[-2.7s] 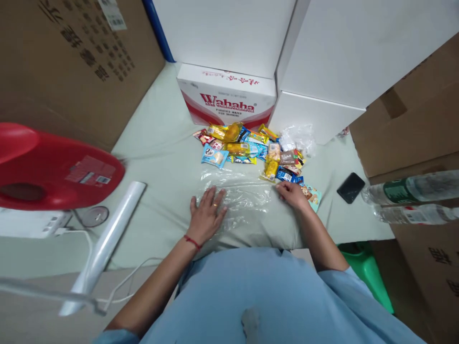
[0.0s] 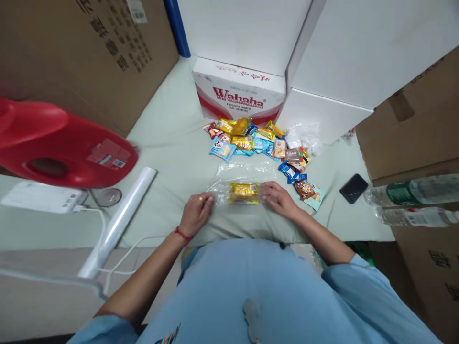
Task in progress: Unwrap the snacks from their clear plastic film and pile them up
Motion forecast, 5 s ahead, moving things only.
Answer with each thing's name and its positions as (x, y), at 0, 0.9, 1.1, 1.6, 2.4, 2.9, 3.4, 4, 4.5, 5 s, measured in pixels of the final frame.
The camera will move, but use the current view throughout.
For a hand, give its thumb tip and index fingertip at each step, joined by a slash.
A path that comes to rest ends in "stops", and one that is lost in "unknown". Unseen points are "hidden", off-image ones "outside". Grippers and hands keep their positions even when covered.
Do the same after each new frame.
clear plastic film sheet: (240, 189) (246, 181) (245, 180) (242, 186) (244, 192) (251, 190) (253, 195) (238, 185) (239, 183) (312, 175)
yellow snack packet: (244, 191) (246, 187) (246, 188) (242, 190) (240, 191) (245, 189) (250, 193) (238, 186) (237, 182) (313, 173)
slim blue and yellow snack packet: (245, 200) (249, 197) (248, 198) (247, 198) hidden hidden (250, 199) hidden hidden (313, 181)
left hand: (212, 198)/(215, 199) (240, 191)/(248, 185) (240, 193)/(248, 186) (239, 193)/(247, 188) (224, 188)/(221, 186) (239, 192)/(245, 190) (245, 194)/(249, 188) (242, 203)/(251, 193) (214, 189)/(211, 182) (259, 196)/(258, 187)
right hand: (264, 197)/(259, 197) (266, 176)/(269, 181) (252, 166)/(253, 159) (242, 183)/(241, 185) (239, 202)/(234, 202) (243, 206)/(237, 205) (267, 197)/(266, 196) (242, 184)/(239, 185) (242, 189)/(238, 183) (319, 175)/(324, 170)

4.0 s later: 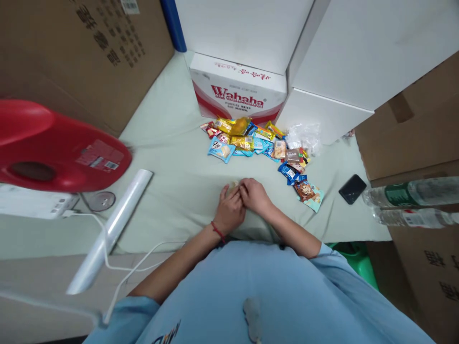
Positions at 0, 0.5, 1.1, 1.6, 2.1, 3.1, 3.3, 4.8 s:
clear plastic film sheet: (237, 187) (238, 185) (312, 176) hidden hidden hidden hidden hidden
yellow snack packet: (237, 188) (237, 184) (313, 175) (331, 153) (346, 134) stops
left hand: (242, 205)/(250, 195) (213, 192)/(210, 184) (260, 199)/(258, 190) (215, 220)/(217, 212) (217, 219)/(219, 210) (238, 190)/(233, 193) (238, 192)/(232, 195) (224, 188)/(223, 191)
right hand: (241, 187)/(239, 187) (242, 191)/(238, 185) (319, 177)/(324, 171) unknown

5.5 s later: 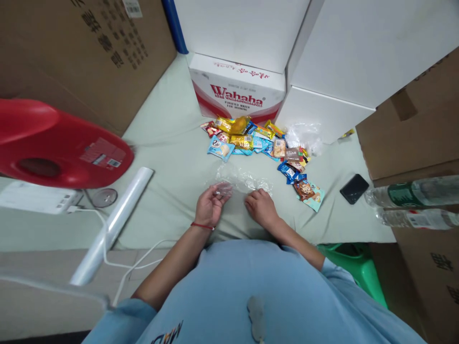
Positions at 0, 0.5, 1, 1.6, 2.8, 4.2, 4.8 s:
clear plastic film sheet: (240, 183) (248, 191) (242, 200) (242, 193) (250, 191) (244, 201) (244, 201)
yellow snack packet: (242, 141) (242, 141) (242, 141) (242, 141) (242, 141) (240, 192) (245, 193)
left hand: (218, 184)/(222, 184) (217, 197)/(220, 194) (194, 214)/(196, 205) (213, 195)/(213, 188) (219, 206)/(225, 200) (229, 202)/(228, 185) (221, 201)/(222, 186)
right hand: (245, 204)/(245, 204) (275, 180)/(278, 183) (280, 170)/(279, 166) (262, 226)/(252, 225) (223, 226)/(217, 218) (250, 196)/(243, 188) (267, 136)/(265, 129)

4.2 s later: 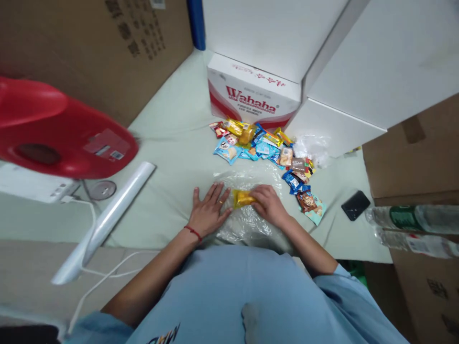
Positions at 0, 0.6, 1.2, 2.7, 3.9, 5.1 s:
clear plastic film sheet: (250, 208) (250, 208) (250, 208) (250, 208) (238, 193) (250, 192)
yellow snack packet: (244, 199) (248, 200) (248, 200) (243, 194) (247, 190) (250, 191)
slim yellow and orange snack packet: (272, 140) (273, 138) (257, 191) (242, 202) (248, 198) (251, 199)
left hand: (230, 208)/(232, 189) (223, 206)/(225, 190) (225, 207)/(226, 190) (215, 210)/(219, 192) (204, 184)/(205, 183) (241, 197)/(246, 189)
right hand: (253, 204)/(247, 195) (275, 144)/(274, 137) (265, 196)/(262, 189) (250, 205)/(246, 196) (262, 188)/(261, 189) (251, 169)/(250, 170)

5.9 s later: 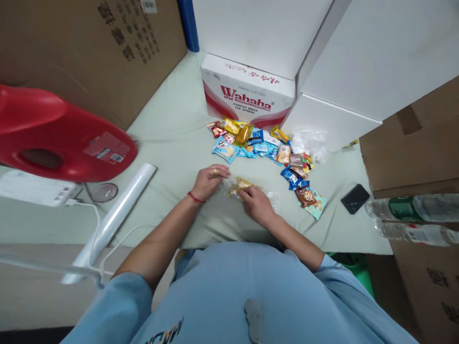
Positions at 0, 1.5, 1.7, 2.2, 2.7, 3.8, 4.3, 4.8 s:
clear plastic film sheet: (245, 191) (254, 192) (241, 189) (242, 190) (251, 194) hidden (350, 148) (350, 148)
yellow snack packet: (244, 185) (245, 190) (237, 187) (237, 190) (248, 191) hidden (351, 147) (351, 147)
slim yellow and orange snack packet: (239, 194) (254, 201) (254, 201) (254, 201) (254, 200) hidden hidden hidden
clear plastic film sheet: hidden hidden hidden hidden hidden hidden (313, 147) (261, 188)
left hand: (222, 176)/(226, 180) (246, 206)/(256, 197) (245, 205)/(255, 197) (219, 201)/(220, 195) (253, 194)/(249, 186) (218, 216)/(222, 208) (221, 217)/(223, 208) (250, 202)/(247, 190)
right hand: (244, 197)/(235, 193) (267, 192)/(267, 195) (247, 187)/(246, 188) (231, 204)/(234, 187) (260, 191)/(253, 186) unknown

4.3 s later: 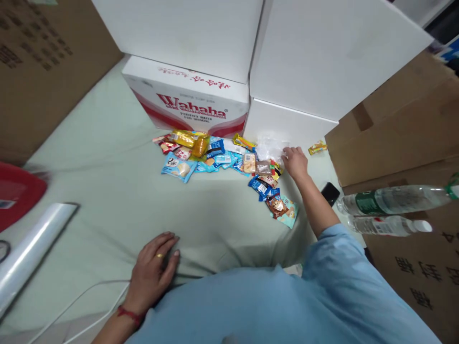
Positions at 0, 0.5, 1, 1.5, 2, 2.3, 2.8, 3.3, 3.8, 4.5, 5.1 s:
clear plastic film sheet: (280, 153) (220, 211) (207, 221) (199, 221) (216, 212) (208, 213) (203, 221) (210, 214) (207, 220) (197, 228) (214, 210)
small crumpled wad of plastic film: hidden hidden hidden (257, 178) (246, 170) stops
left hand: (175, 254)/(178, 242) (205, 234)/(203, 217) (200, 224)/(197, 229) (182, 219)/(183, 224) (182, 215)/(185, 224) (198, 218)/(195, 221) (194, 221)/(194, 223) (164, 215)/(164, 221) (171, 215)/(174, 219) (171, 234)/(179, 225) (197, 229)/(200, 224)
right hand: (285, 155)/(285, 150) (216, 223)/(220, 218) (213, 228)/(218, 221) (260, 189)/(256, 191) (223, 213)/(227, 214) (224, 214)/(228, 213) (208, 230)/(213, 228) (252, 204)/(256, 205) (242, 214)/(240, 214) (212, 210)/(219, 209) (226, 196)/(235, 199)

